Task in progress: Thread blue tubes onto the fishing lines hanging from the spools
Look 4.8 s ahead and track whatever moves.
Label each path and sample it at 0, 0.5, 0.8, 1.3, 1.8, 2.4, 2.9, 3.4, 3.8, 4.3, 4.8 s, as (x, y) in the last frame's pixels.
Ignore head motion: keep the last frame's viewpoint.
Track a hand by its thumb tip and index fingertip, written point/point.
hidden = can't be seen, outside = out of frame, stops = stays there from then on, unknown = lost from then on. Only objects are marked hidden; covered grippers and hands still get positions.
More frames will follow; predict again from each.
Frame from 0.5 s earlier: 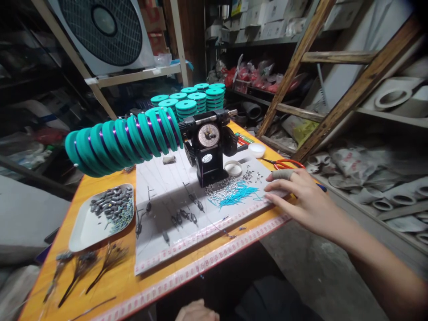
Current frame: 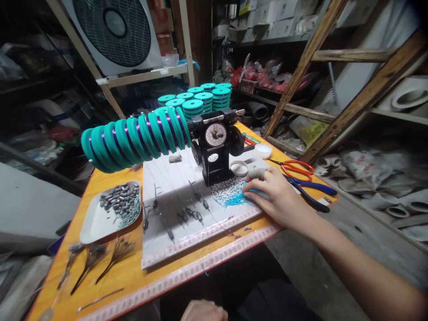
thin blue tube: hidden (236, 242) outside outside outside outside outside outside (196, 314) outside outside
right hand: (247, 192)/(244, 194) (236, 245)/(236, 229) outside/(222, 281) outside outside outside (213, 307)/(199, 295) outside/(195, 301) (195, 311)/(194, 313) (200, 316)/outside outside

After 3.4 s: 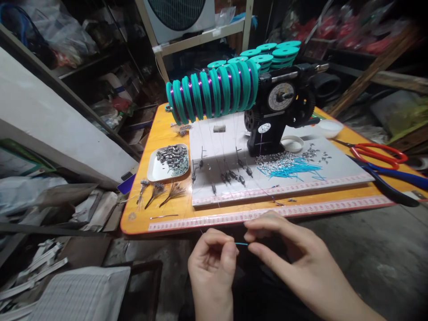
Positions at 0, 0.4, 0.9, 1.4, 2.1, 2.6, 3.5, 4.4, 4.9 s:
thin blue tube: (241, 243) (245, 237) (251, 244) (251, 248) (251, 246) (261, 243) (259, 250) (258, 253) (258, 254)
purple fishing line: (202, 233) (202, 234) (203, 235) (203, 236) (203, 234) (204, 236) (244, 226) stops
left hand: (232, 241)/(232, 247) (236, 242)/(239, 243) (243, 250)/(249, 248) (243, 252)/(249, 254) (243, 252)/(246, 252) (242, 250)/(248, 259) (243, 257)/(252, 258) (241, 261)/(251, 261) (241, 261)/(250, 262)
right hand: (250, 244)/(246, 228) (245, 234)/(243, 236) (249, 239)/(246, 244) (249, 242)/(249, 248) (250, 239)/(248, 246) (257, 240)/(257, 244) (253, 244)/(256, 249) (252, 251)/(256, 256) (254, 252)/(257, 258)

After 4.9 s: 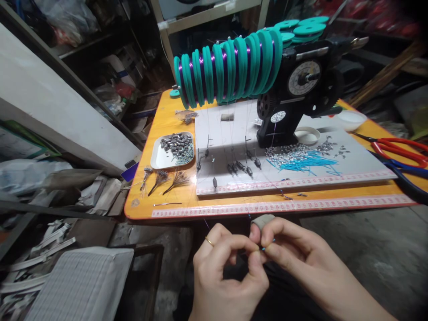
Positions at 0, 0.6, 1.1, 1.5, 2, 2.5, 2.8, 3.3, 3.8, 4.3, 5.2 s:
thin blue tube: (266, 246) (264, 245) (263, 243) (262, 243) (263, 240) (264, 241) (258, 233) (262, 239) stops
left hand: (246, 252)/(257, 254) (243, 251)/(256, 255) (242, 249)/(254, 252) (241, 248)/(254, 253) (246, 242)/(256, 250) (244, 245)/(253, 250) (239, 242)/(248, 247) (242, 248)/(250, 252) (241, 249)/(249, 253) (240, 251)/(249, 254) (240, 254)/(249, 256)
right hand: (262, 244)/(265, 250) (257, 242)/(259, 246) (258, 244)/(260, 249) (258, 244)/(258, 249) (257, 238)/(258, 245) (250, 244)/(251, 245) (249, 229)/(248, 238) (253, 237)/(252, 245) (252, 239)/(252, 245) (251, 240)/(252, 249) (250, 240)/(251, 248)

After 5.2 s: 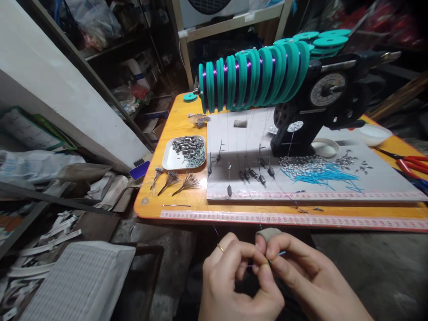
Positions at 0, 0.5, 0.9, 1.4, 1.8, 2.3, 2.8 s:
thin blue tube: (278, 255) (277, 255) (277, 256) (277, 254) (279, 253) (277, 248) (269, 248)
left hand: (253, 265)/(263, 269) (253, 266)/(263, 269) (252, 265)/(263, 270) (253, 264)/(263, 268) (252, 261)/(264, 266) (254, 252)/(262, 266) (258, 246)/(262, 258)
right hand: (265, 252)/(265, 261) (264, 254)/(264, 261) (263, 250)/(263, 259) (266, 253)/(266, 261) (264, 253)/(264, 259) (268, 248)/(269, 252) (271, 244)/(269, 249)

